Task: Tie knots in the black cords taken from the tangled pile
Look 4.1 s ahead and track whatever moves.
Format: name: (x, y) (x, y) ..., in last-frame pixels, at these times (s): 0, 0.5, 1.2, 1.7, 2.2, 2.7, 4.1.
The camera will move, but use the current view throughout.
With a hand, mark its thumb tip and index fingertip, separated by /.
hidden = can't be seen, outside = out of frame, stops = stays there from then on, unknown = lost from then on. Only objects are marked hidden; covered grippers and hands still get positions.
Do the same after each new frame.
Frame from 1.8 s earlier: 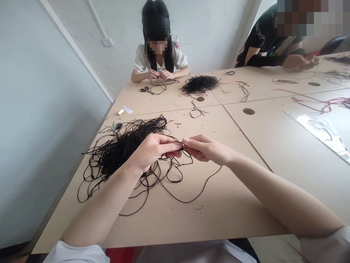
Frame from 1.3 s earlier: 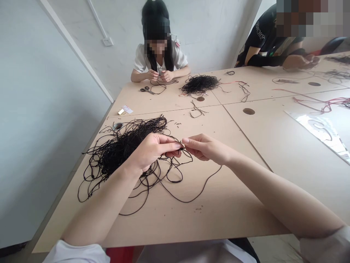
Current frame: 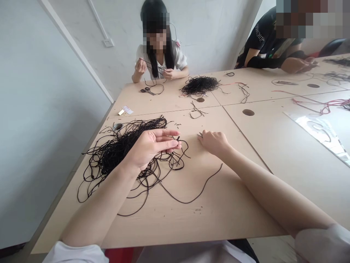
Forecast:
pink-handled thread snips: (200, 135) hidden hidden hidden hidden (209, 141) (204, 134)
knotted black cord loop: (178, 153) (177, 152) (178, 143) (178, 146) (177, 139) (204, 151) (188, 153)
left hand: (179, 142)/(179, 134) (173, 143)/(185, 135) (176, 133)/(176, 125) (178, 141)/(174, 132) (155, 133)/(153, 124) (171, 139)/(174, 137) (188, 146)/(188, 148)
right hand: (199, 138)/(206, 138) (184, 147)/(187, 154) (185, 137)/(181, 142) (181, 141)/(181, 153) (196, 141)/(198, 149) (212, 111)/(211, 130) (208, 142)/(204, 151)

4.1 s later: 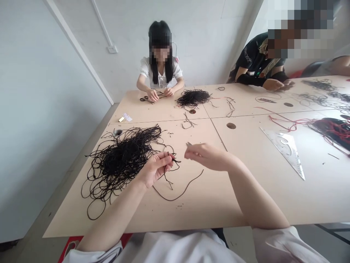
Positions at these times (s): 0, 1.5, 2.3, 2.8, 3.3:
knotted black cord loop: (173, 162) (189, 147) (186, 126) (234, 154) (259, 169)
left hand: (173, 157)/(174, 158) (180, 162)/(182, 163) (186, 166)/(184, 179) (190, 173)/(191, 179) (190, 175)/(190, 183)
right hand: (188, 154)/(186, 160) (208, 120)/(206, 127) (233, 51)/(226, 67) unknown

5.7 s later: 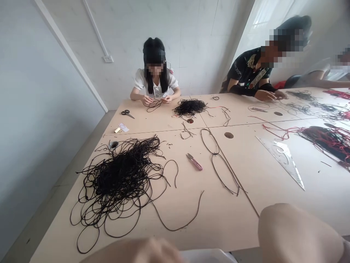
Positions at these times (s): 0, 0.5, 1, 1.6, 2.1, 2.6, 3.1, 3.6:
bunch of short cord pieces: (186, 131) (186, 131) (188, 131) (197, 118) (161, 130) (160, 131) (162, 130) (164, 126)

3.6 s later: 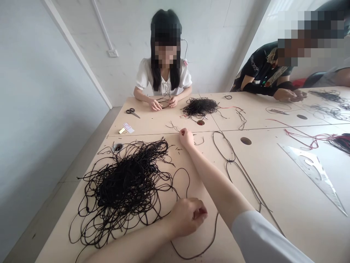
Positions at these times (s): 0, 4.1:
right hand: (181, 132)/(180, 133) (230, 161)/(222, 162)

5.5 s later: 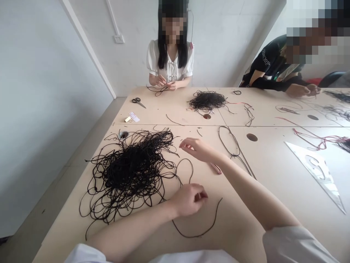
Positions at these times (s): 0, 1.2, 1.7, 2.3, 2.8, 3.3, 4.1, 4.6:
pink-handled thread snips: (215, 168) (215, 168) (215, 168) (209, 161) (215, 159) (220, 163) stops
short black cord piece: hidden (194, 169) (184, 174) (105, 172) (107, 166) (158, 162) (215, 140) (223, 145)
tangled pile of black cords: (133, 167) (133, 167) (133, 167) (133, 167) (133, 167) (133, 167) (140, 165) (136, 165)
left hand: (206, 200)/(208, 200) (168, 151)/(167, 139) (173, 178)/(172, 182) (96, 181)/(100, 175) (98, 173)/(101, 170) (146, 164)/(150, 164) (141, 164)/(140, 154) (102, 154)/(103, 154)
right hand: (184, 148)/(181, 149) (191, 155)/(187, 157) (200, 170)/(194, 173) (211, 164)/(214, 165) (216, 165)/(218, 163) (190, 161)/(184, 157) (223, 135)/(217, 134) (229, 137)/(223, 136)

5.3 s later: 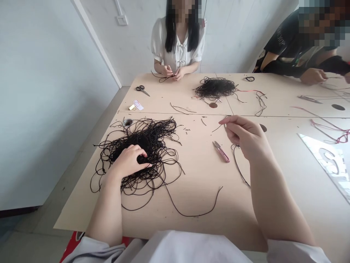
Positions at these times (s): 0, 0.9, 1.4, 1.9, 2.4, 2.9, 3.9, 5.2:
short black cord piece: (218, 128) (215, 130) (169, 150) (176, 140) (209, 127) (209, 114) (187, 134) (169, 135)
long black cord: hidden hidden (170, 155) (173, 146) (199, 140) (190, 169) stops
left hand: (150, 162)/(146, 158) (137, 147)/(136, 146) (116, 139)/(116, 137) (116, 139)/(118, 137) (123, 138)/(128, 140) (150, 152)/(151, 149) (143, 142)/(144, 142) (157, 155)/(157, 152)
right hand: (228, 125)/(222, 125) (226, 127)/(219, 127) (175, 149)/(171, 150) (181, 139)/(180, 142) (233, 115)/(233, 117) (220, 123)/(216, 128) (194, 134)/(195, 140) (173, 132)/(170, 137)

